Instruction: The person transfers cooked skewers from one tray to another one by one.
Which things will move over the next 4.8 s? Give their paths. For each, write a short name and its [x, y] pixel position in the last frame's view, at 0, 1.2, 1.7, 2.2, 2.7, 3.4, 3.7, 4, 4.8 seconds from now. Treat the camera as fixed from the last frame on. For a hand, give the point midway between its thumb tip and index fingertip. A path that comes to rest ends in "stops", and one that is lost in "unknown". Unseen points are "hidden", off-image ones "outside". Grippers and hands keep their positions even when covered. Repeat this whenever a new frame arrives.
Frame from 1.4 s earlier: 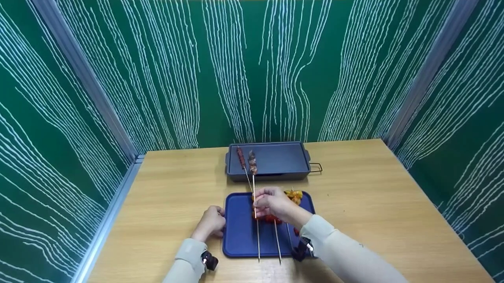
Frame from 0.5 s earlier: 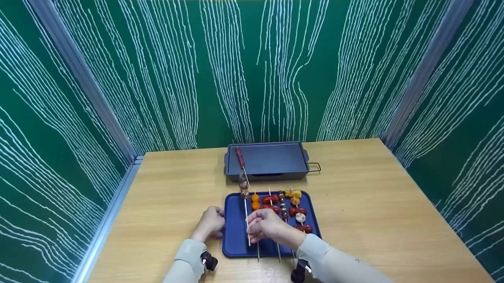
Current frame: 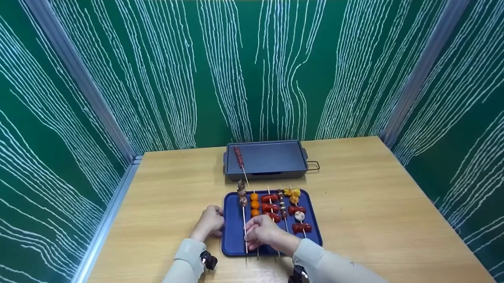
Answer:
brown meatball skewer: [243, 201] [246, 209] stops
left hand: [233, 217] [232, 216] [232, 216] [232, 216] [232, 217] [230, 217] [229, 215] [233, 205] [242, 175]
right hand: [255, 234] [256, 239] [257, 241] [260, 233] [272, 218] [302, 206] [314, 206] [326, 210] [326, 216]

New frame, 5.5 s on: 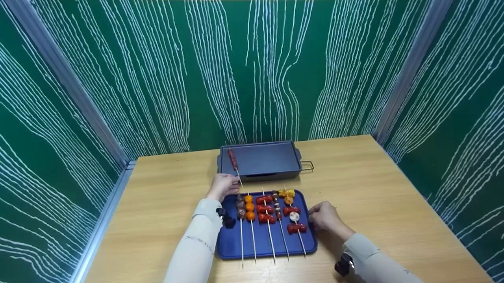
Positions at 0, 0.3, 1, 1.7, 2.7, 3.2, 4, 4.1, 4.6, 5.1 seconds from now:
thin red meat skewer: [235, 165] [235, 165] [235, 165] [234, 162] [226, 162] [224, 168] [222, 185] [222, 187] [224, 201] [225, 211]
left hand: [249, 177] [252, 178] [253, 180] [252, 177] [241, 181] [239, 188] [236, 207] [236, 209] [237, 227] [238, 235]

